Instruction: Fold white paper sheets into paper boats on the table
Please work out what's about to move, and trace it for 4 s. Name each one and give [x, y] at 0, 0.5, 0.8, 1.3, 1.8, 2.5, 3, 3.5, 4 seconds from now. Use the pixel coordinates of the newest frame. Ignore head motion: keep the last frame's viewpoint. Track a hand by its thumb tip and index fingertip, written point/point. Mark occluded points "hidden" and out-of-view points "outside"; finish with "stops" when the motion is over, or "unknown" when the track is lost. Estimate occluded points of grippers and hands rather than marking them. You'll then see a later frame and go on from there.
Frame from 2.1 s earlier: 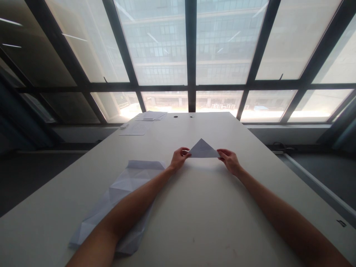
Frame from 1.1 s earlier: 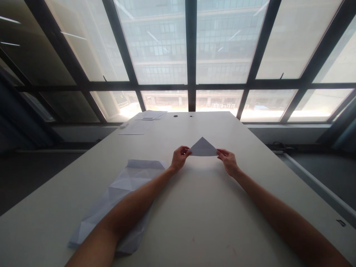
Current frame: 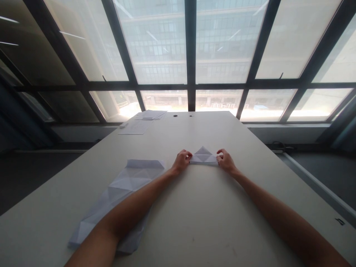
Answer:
small folded white paper: [204, 156] [203, 157] [204, 158] [205, 163] [205, 165] [202, 165] [202, 164] [201, 164] [200, 167]
left hand: [191, 156]/[193, 157] [191, 160]/[198, 160] [195, 165]/[202, 163] [199, 168]/[207, 163] [200, 169]/[208, 164] [200, 167]/[206, 160] [199, 166]/[204, 160] unknown
right hand: [217, 157]/[216, 154] [216, 158]/[218, 157] [217, 158]/[215, 160] [210, 161]/[210, 160] [212, 160]/[212, 164] [204, 166]/[204, 157] [207, 163]/[207, 155] [190, 194]/[184, 182] [197, 170]/[195, 158]

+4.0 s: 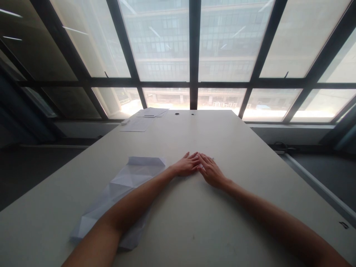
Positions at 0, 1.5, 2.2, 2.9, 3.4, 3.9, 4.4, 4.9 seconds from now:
small folded white paper: [200, 165] [202, 160] [204, 160] [202, 159] [203, 159] [202, 156] [200, 160] [203, 163]
left hand: [200, 169]/[206, 159] [197, 162]/[198, 154] [200, 165]/[204, 156] [200, 166]/[199, 160] [198, 164]/[198, 161] [194, 157]/[197, 154] [194, 154]/[197, 147] [193, 161]/[201, 156]
right hand: [197, 168]/[196, 157] [207, 163]/[211, 155] [208, 163]/[211, 155] [205, 164]/[208, 159] [205, 163]/[207, 160] [207, 158]/[211, 150] [208, 158]/[205, 154] [212, 161]/[205, 156]

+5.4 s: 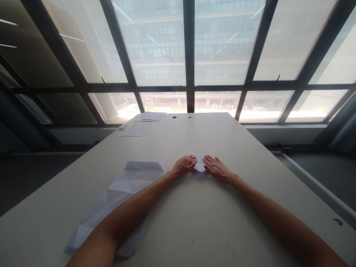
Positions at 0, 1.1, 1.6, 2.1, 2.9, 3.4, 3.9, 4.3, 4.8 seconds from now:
left hand: [196, 162]/[199, 160] [197, 168]/[203, 158] [200, 170]/[202, 159] [198, 165]/[200, 160] [201, 171]/[206, 163] [198, 166]/[198, 156] [198, 167]/[198, 156] [189, 160]/[190, 152] [198, 168]/[202, 159]
right hand: [204, 167]/[203, 158] [201, 171]/[199, 158] [201, 171]/[203, 154] [202, 169]/[201, 161] [200, 171]/[202, 177] [201, 170]/[198, 169] [205, 167]/[205, 158] [204, 170]/[201, 161] [203, 170]/[205, 164]

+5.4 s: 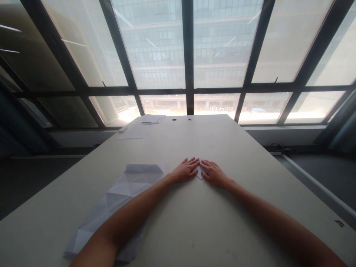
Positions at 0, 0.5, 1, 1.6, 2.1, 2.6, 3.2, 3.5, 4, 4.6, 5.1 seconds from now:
right hand: [202, 174]/[199, 163] [202, 174]/[199, 163] [203, 171]/[201, 162] [204, 170]/[202, 162] [204, 171]/[202, 164] [206, 166]/[202, 164] [206, 163]/[206, 167] [209, 163]/[207, 161] [207, 166]/[202, 164] [201, 171]/[204, 160] [211, 165]/[210, 157]

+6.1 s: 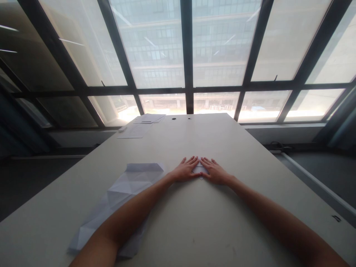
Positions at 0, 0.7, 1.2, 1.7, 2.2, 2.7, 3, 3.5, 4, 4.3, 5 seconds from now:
small folded white paper: [200, 168] [200, 168] [200, 168] [201, 168] [201, 167] [201, 162] [201, 160] [203, 164] stops
right hand: [201, 174]/[200, 160] [200, 173]/[201, 159] [201, 175]/[200, 159] [201, 177]/[200, 159] [203, 172]/[200, 162] [205, 162]/[202, 162] [208, 162]/[202, 159] [208, 170]/[203, 160] [204, 167]/[200, 163] [202, 168]/[200, 159] [203, 165]/[203, 158]

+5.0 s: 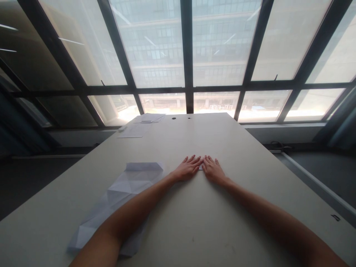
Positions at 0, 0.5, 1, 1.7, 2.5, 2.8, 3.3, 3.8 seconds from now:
left hand: [200, 167]/[204, 160] [199, 167]/[203, 159] [194, 164]/[194, 156] [201, 170]/[203, 159] [198, 166]/[199, 158] stops
right hand: [203, 165]/[203, 158] [202, 167]/[199, 158] [199, 171]/[200, 160] [201, 169]/[202, 159] [201, 168]/[205, 158] [202, 167]/[206, 158] [199, 170]/[198, 160] [199, 171]/[197, 161]

